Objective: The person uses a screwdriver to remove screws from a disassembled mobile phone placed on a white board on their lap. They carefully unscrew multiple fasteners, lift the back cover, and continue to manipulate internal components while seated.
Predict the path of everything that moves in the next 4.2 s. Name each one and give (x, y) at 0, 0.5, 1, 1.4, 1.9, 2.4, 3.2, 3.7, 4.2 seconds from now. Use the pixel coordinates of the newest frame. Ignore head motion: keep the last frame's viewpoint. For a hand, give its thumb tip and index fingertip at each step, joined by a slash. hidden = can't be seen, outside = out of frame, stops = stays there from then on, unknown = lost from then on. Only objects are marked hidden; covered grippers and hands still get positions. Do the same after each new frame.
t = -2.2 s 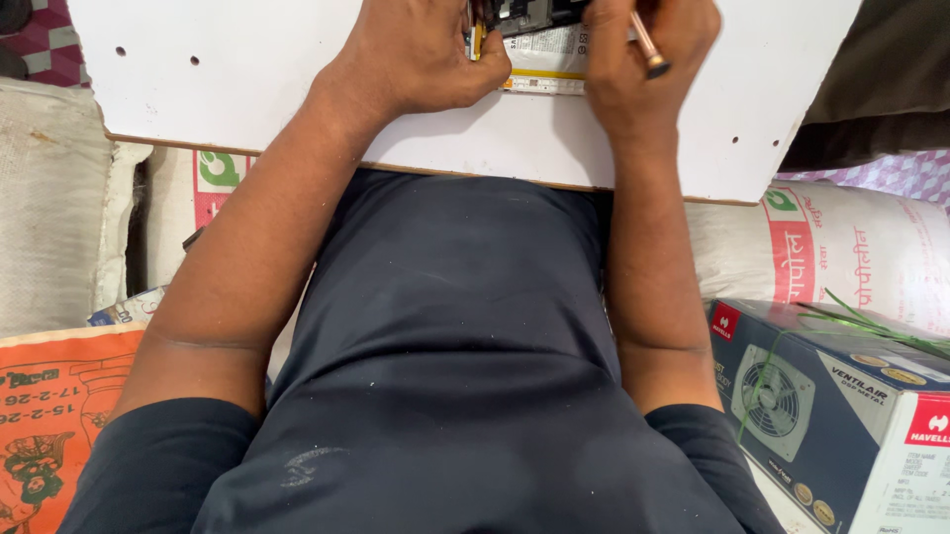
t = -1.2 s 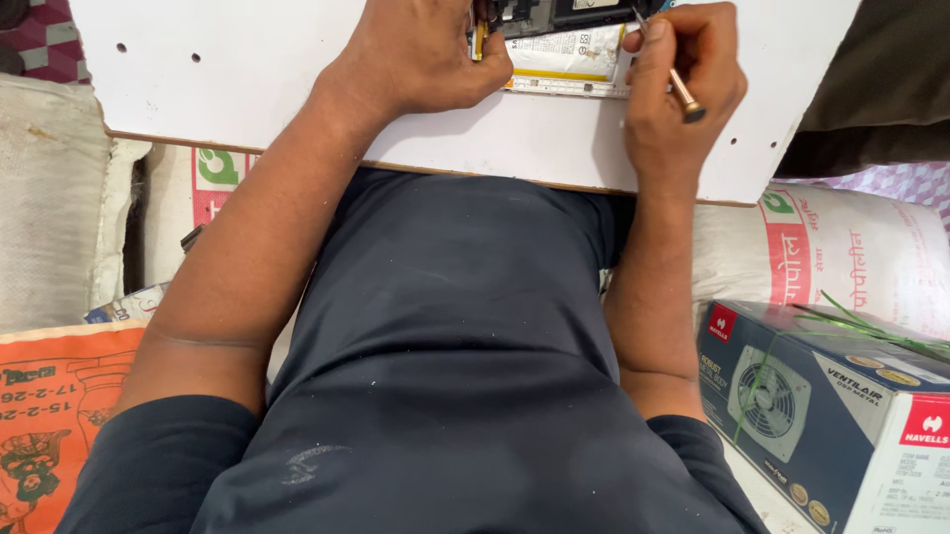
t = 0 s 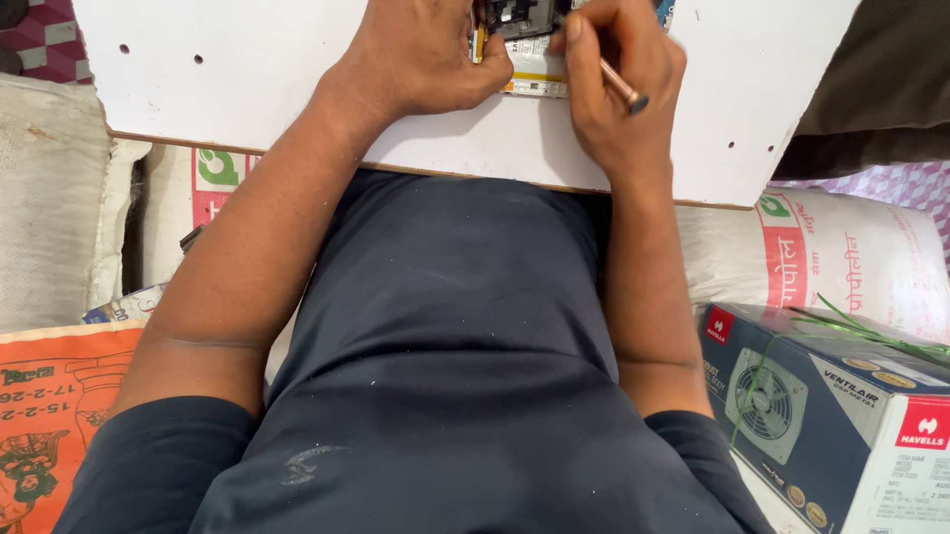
copper precision screwdriver: (609, 71) (676, 78) (650, 57) (629, 40) (683, 61) (657, 21) (639, 60) (623, 65) (622, 58)
black phone frame with white label: (546, 15) (552, 14) (559, 13) (542, 16) (564, 13) (551, 15) (567, 18) stops
right hand: (585, 10)/(579, 22) (649, 20)/(641, 38) unknown

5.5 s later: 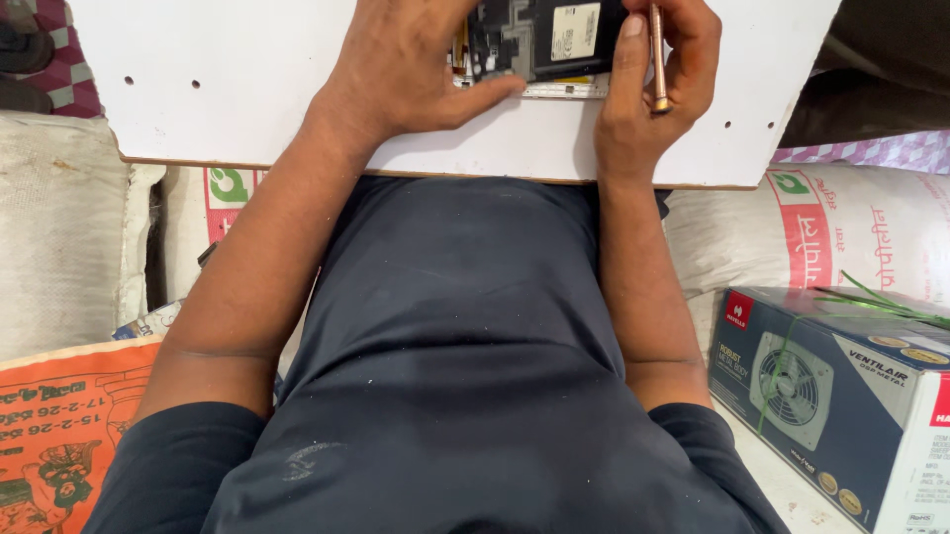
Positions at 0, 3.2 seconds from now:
black phone frame with white label: (549, 37) (570, 59)
right hand: (635, 26)/(645, 2) (608, 73)/(704, 59)

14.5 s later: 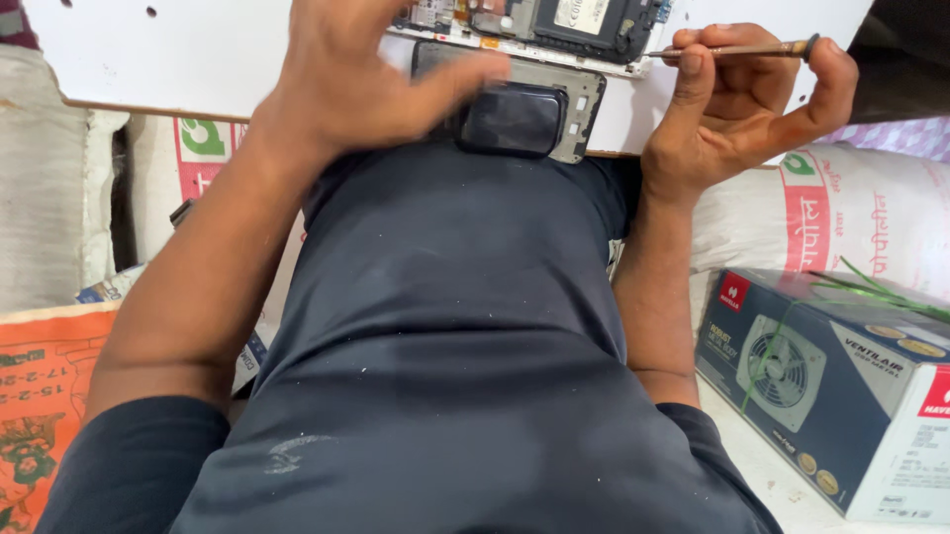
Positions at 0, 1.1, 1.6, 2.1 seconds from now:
copper precision screwdriver: (735, 52) (722, 53) (727, 31) (728, 36)
left hand: (485, 82)/(469, 25) (370, 383)/(378, 376) (440, 50)/(447, 27) (442, 52)/(442, 20)
right hand: (693, 37)/(828, 42) (683, 46)/(800, 46) (686, 31)/(809, 21) (688, 35)/(807, 29)

